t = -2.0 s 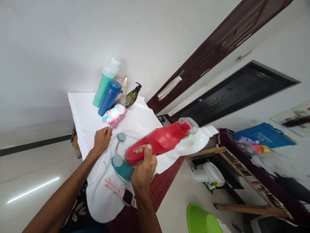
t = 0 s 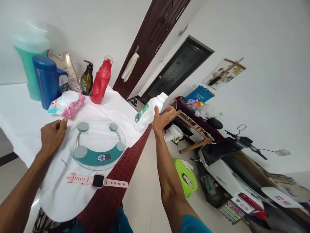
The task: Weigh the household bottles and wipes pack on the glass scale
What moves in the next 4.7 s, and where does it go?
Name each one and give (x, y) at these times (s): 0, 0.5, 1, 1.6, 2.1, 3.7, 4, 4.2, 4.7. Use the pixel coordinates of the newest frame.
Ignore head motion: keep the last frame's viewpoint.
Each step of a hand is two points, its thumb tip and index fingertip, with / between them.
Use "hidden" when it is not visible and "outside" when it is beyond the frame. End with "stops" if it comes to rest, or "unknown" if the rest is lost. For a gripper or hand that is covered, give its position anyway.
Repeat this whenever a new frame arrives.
white detergent bottle with green label: (149, 112) (151, 111) (159, 118) (127, 114) (126, 115) (117, 81) stops
right hand: (153, 107)/(162, 107) (154, 109)/(152, 115) (168, 119)/(162, 131) (139, 117)/(137, 132) unknown

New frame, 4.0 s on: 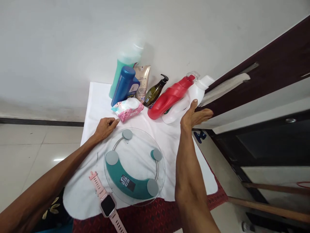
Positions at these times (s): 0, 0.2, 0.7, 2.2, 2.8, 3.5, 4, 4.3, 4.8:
pink and teal wipes pack: (128, 109) (128, 109) (124, 109) (139, 148) (139, 148) (145, 159) (204, 175) (201, 170) (201, 170)
left hand: (118, 120)/(110, 127) (117, 119)/(110, 127) (116, 119)/(109, 127) (116, 118)/(110, 126) (117, 113)/(113, 119) (133, 160)/(151, 150) (192, 172)/(209, 165) (193, 173)/(216, 162) (142, 103)/(140, 92)
right hand: (194, 98)/(196, 103) (136, 107)/(157, 95) (118, 112)/(134, 99) (130, 161)/(153, 144) outside (149, 198)/(144, 210) (157, 202)/(149, 210) (158, 198)/(153, 211) (166, 200)/(158, 214)

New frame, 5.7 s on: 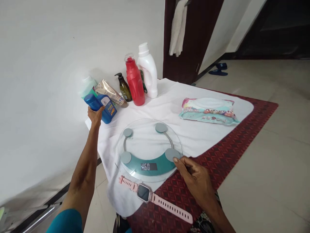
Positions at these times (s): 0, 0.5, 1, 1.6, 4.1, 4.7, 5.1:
blue shampoo bottle: (102, 107) (112, 120) (135, 138) (134, 137) (180, 92) stops
beige squeeze tube: (111, 93) (111, 93) (111, 93) (111, 93) (110, 92) (131, 116) (140, 121)
left hand: (103, 107)/(95, 106) (115, 119)/(108, 114) (141, 138)/(125, 129) (142, 148)/(126, 131) (116, 89)/(113, 93) (140, 124)/(132, 122) (148, 134)/(136, 123)
right hand: (171, 159)/(185, 174) (174, 159)/(185, 175) (173, 164)/(184, 177) (175, 166)/(182, 176) (176, 158)/(185, 174) stops

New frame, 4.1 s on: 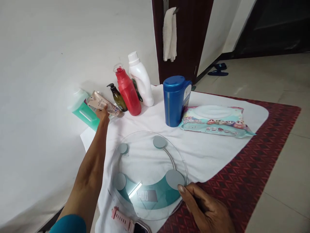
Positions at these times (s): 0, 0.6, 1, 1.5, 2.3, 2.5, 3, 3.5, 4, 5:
red detergent bottle: (128, 92) (128, 92) (128, 92) (128, 92) (128, 92) (128, 92) (128, 92) (128, 90) (114, 102) (120, 149)
beige squeeze tube: (103, 104) (116, 138) (126, 145) (128, 142) (189, 107) (191, 101) (195, 103) stops
left hand: (109, 101)/(107, 105) (128, 145)/(122, 140) (137, 159)/(126, 142) (138, 158)/(132, 146) (193, 117)/(180, 116) (193, 112)/(184, 111) (153, 113)/(141, 110) (131, 86)/(130, 99) (112, 100)/(109, 117) (70, 179)/(92, 173)

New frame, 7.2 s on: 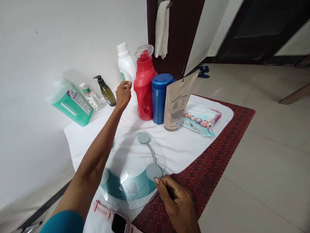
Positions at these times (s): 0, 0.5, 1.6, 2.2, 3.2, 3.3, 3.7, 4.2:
white detergent bottle with green label: (126, 66) (128, 67) (82, 138) (100, 137) (98, 97) (104, 92) (122, 84) (126, 82)
right hand: (155, 179)/(166, 199) (156, 178)/(166, 198) (153, 178)/(163, 197) (156, 181)/(165, 200) (156, 179)/(168, 198) (157, 179)/(168, 198) (158, 177)/(167, 198) (170, 176)/(176, 163)

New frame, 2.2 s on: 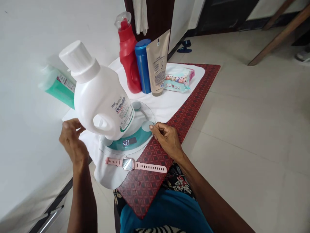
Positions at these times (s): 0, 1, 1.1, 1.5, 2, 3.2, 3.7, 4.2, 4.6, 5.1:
white detergent bottle with green label: (101, 98) (91, 65) (94, 63) (109, 61) (113, 59) stops
dark olive pump bottle: (95, 66) (95, 66) (95, 66) (95, 66) (95, 66) (95, 73) (92, 88) (112, 112) (111, 114) (117, 112)
left hand: (65, 121)/(81, 127) (82, 62)/(84, 86) (88, 57)/(88, 77) (104, 57)/(106, 71) (96, 67)/(95, 74) (103, 73)/(94, 72) (105, 93)/(96, 92) (126, 117)/(114, 108) (79, 104)/(90, 112) (89, 111)/(98, 116)
right hand: (150, 125)/(159, 137) (150, 124)/(160, 135) (151, 124)/(160, 135) (151, 123)/(160, 136) (160, 120)/(164, 114) (158, 124)/(156, 122) (156, 121)/(155, 122) (155, 122)/(154, 122) (125, 135)/(138, 108) (110, 122)/(117, 105)

